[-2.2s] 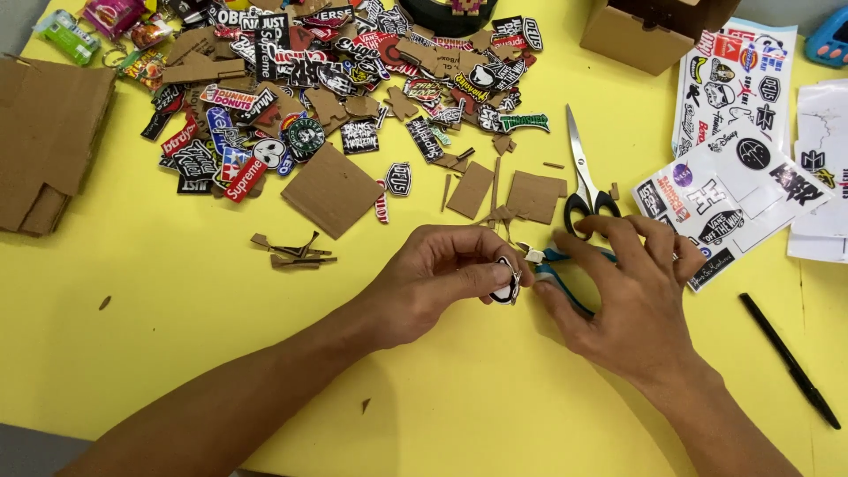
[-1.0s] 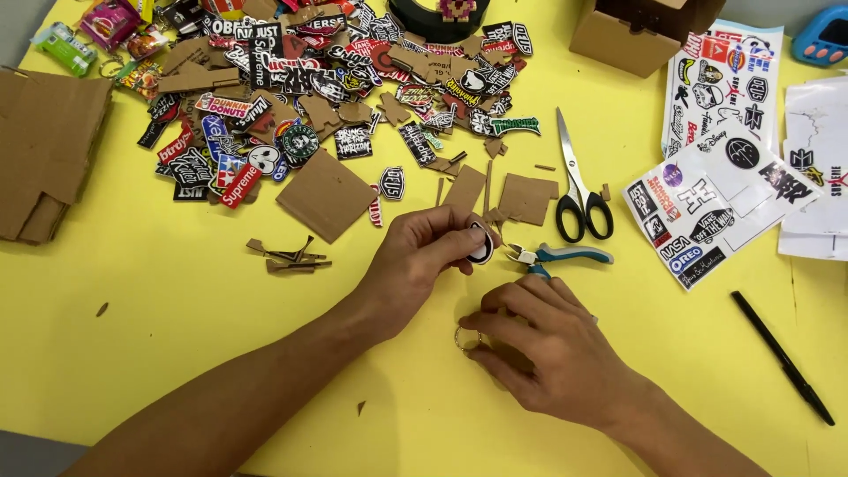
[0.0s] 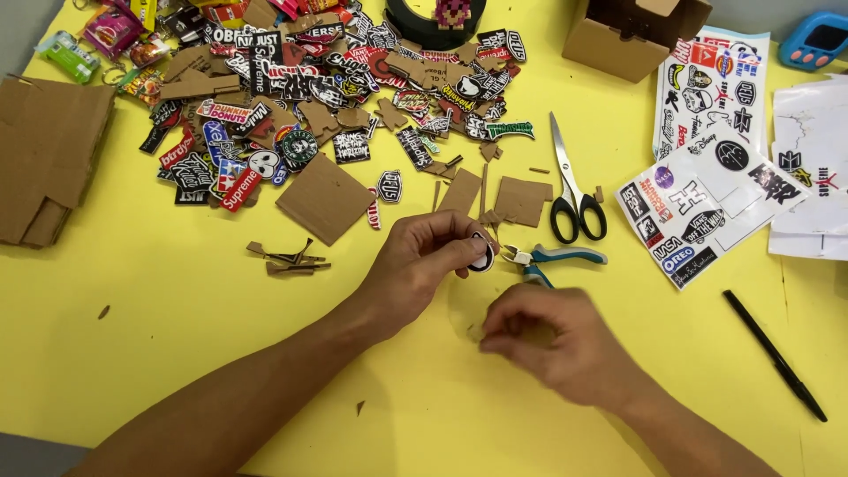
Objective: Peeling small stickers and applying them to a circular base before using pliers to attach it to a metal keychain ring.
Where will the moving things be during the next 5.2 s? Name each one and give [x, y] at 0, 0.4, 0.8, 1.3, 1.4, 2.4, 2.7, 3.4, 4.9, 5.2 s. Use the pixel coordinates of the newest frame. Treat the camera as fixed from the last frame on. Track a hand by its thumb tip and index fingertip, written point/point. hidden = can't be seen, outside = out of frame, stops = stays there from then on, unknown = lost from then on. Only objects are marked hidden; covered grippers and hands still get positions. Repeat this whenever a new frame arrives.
round black-and-white sticker charm: [480, 256] [495, 272] [503, 278] [503, 279] [503, 279] [503, 282] [504, 284] [506, 291] [503, 316] [505, 321]
metal keychain ring: [476, 334] [534, 271] [529, 275] [527, 274] [527, 274] [555, 281] [534, 288] [530, 289] [529, 299] [528, 306]
left hand: [482, 245]/[487, 252] [503, 262]/[503, 267] [508, 273]/[512, 278] [509, 269]/[506, 276] [508, 271]/[508, 276] [509, 270]/[509, 278] [510, 272]/[512, 278] [513, 279]/[509, 289] [521, 303]/[514, 320] [520, 310]/[506, 325]
right hand: [481, 343]/[491, 336] [545, 284]/[546, 258] [541, 282]/[543, 262] [539, 285]/[541, 256] [538, 285]/[542, 258] [550, 275]/[545, 267] [534, 283]/[540, 275] [537, 284]/[543, 275] [573, 280]/[535, 290] [563, 281]/[528, 288]

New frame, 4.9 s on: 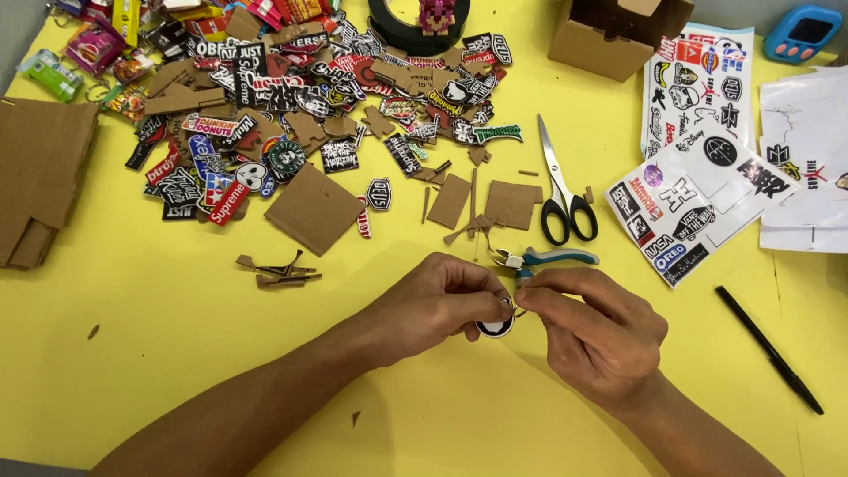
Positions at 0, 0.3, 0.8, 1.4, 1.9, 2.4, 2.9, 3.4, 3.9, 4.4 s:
round black-and-white sticker charm: [494, 322] [496, 327] [495, 325] [496, 329] [477, 288] [468, 270] [473, 280] [473, 285] stops
metal keychain ring: [518, 305] [517, 311] [514, 312] [513, 311] [489, 268] [479, 250] [483, 259] [484, 265] stops
teal-handled pliers: [534, 262] [534, 262] [534, 262] [534, 262] [534, 262] [566, 260] [535, 283] [535, 290] stops
left hand: [511, 309]/[505, 326] [510, 316]/[497, 331] [503, 316]/[492, 330] [503, 319]/[498, 331] [485, 275]/[479, 290] [474, 257]/[466, 272] [479, 263]/[473, 281] [482, 268]/[481, 283] stops
right hand: [562, 284]/[524, 296] [551, 285]/[517, 293] [539, 286]/[507, 288] [533, 286]/[509, 285] [516, 315]/[558, 233] [557, 274]/[577, 233] [522, 290]/[535, 240] [529, 293]/[531, 244] [531, 296]/[531, 244] [530, 300]/[530, 249]

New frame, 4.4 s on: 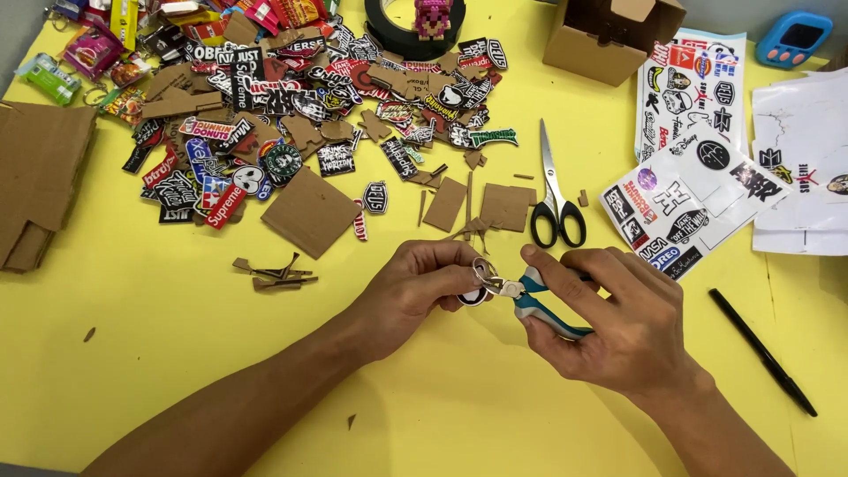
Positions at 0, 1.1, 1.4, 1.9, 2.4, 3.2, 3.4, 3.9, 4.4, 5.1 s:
round black-and-white sticker charm: [472, 291] [468, 294] [468, 293] [469, 299] [471, 303] [469, 296] [470, 296] [470, 297] [475, 282] [514, 279]
metal keychain ring: [484, 270] [484, 276] [487, 276] [491, 281] [495, 282] [489, 276] [488, 277] [489, 277] [494, 266] [530, 261]
teal-handled pliers: [534, 294] [536, 298] [536, 297] [538, 302] [539, 305] [533, 301] [534, 303] [535, 303] [558, 239] [566, 251]
left hand: [479, 277]/[479, 288] [484, 271]/[481, 292] [480, 270]/[481, 289] [486, 273]/[483, 295] [487, 273]/[465, 298] [482, 268]/[466, 295] [482, 271]/[468, 295] [484, 269]/[471, 295] [483, 265]/[475, 284] [461, 241]/[485, 239]
right hand: [528, 303]/[528, 253] [529, 304]/[531, 262] [528, 304]/[531, 253] [529, 308]/[530, 260] [531, 313]/[527, 263] [520, 312]/[521, 261] [519, 313]/[524, 266] [519, 316]/[523, 272] [540, 254]/[565, 214] [532, 258]/[525, 257]

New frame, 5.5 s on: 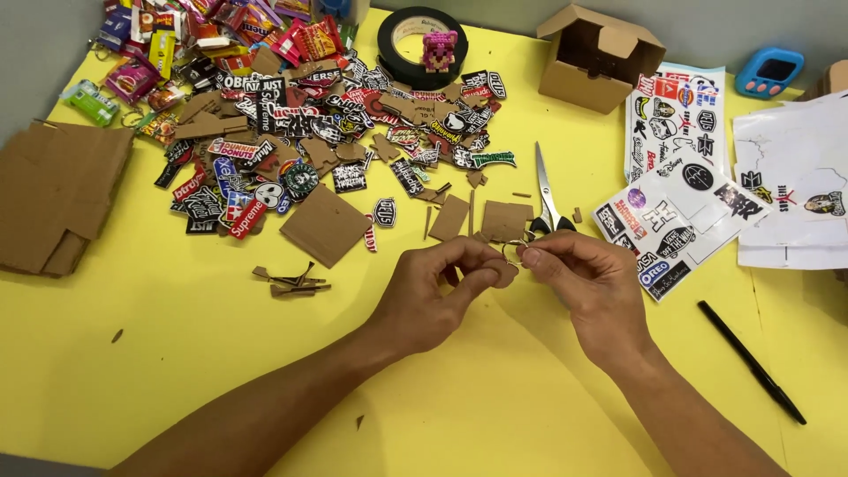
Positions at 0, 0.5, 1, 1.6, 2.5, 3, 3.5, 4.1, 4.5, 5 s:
round black-and-white sticker charm: [501, 273] [521, 289] [496, 295] [484, 261] [314, 211] [305, 221] hidden hidden hidden hidden
metal keychain ring: [515, 253] [534, 275] [513, 271] [484, 233] [312, 187] [319, 198] hidden hidden hidden hidden
teal-handled pliers: [537, 236] [537, 236] [537, 236] [537, 236] [537, 236] [537, 236] [537, 236] [553, 262] [543, 288] [601, 317]
large brown cardboard square: [326, 227] [326, 227] [326, 227] [326, 227] [326, 227] [326, 227] [326, 227] [330, 226] [348, 205] [421, 240]
left hand: [496, 272]/[505, 264] [487, 258]/[520, 256] [513, 272]/[515, 263] [475, 237]/[474, 235] [311, 185]/[312, 180] [331, 200]/[300, 204] [274, 177]/[255, 175] [334, 222]/[296, 183] [352, 181]/[340, 164] [416, 204]/[408, 190]
right hand: [526, 254]/[520, 255] [524, 268]/[516, 271] [520, 262]/[497, 241] [496, 281]/[488, 247] [487, 299]/[482, 267] [486, 300]/[481, 268] [487, 300]/[481, 267] [531, 271]/[550, 221] [515, 282]/[525, 258] [646, 226]/[700, 243]

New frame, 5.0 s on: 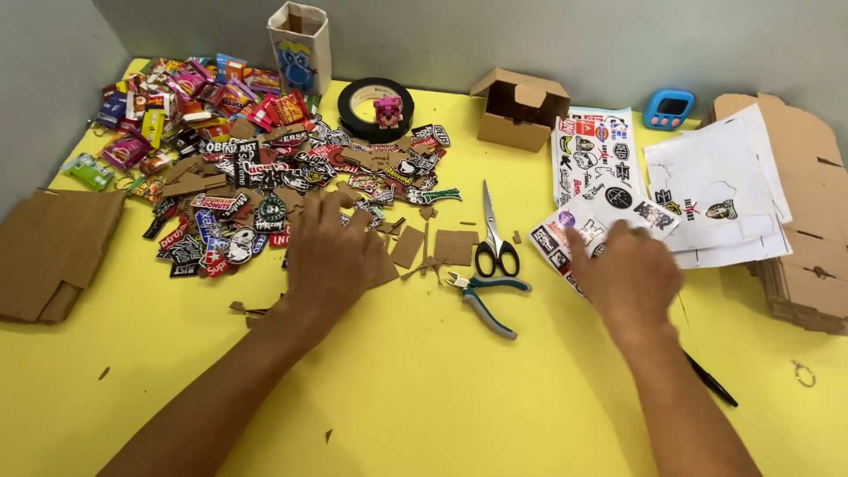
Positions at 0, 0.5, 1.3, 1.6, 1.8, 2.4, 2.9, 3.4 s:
sticker sheet with NASA and Oreo logos: [604, 232] [608, 235] [598, 248] [592, 249] [572, 245] [540, 273] [536, 278] [530, 277]
left hand: [370, 234]/[363, 223] [565, 228]/[535, 209] [553, 237]/[566, 224] [551, 215]/[561, 225] [529, 190]/[535, 214] [528, 240]/[529, 238] stops
right hand: [567, 240]/[615, 250] [566, 248]/[606, 249] [563, 233]/[593, 212] [558, 240]/[599, 211] [580, 227]/[627, 192] [580, 237]/[575, 242] [574, 252]/[571, 251] [572, 251]/[568, 252]

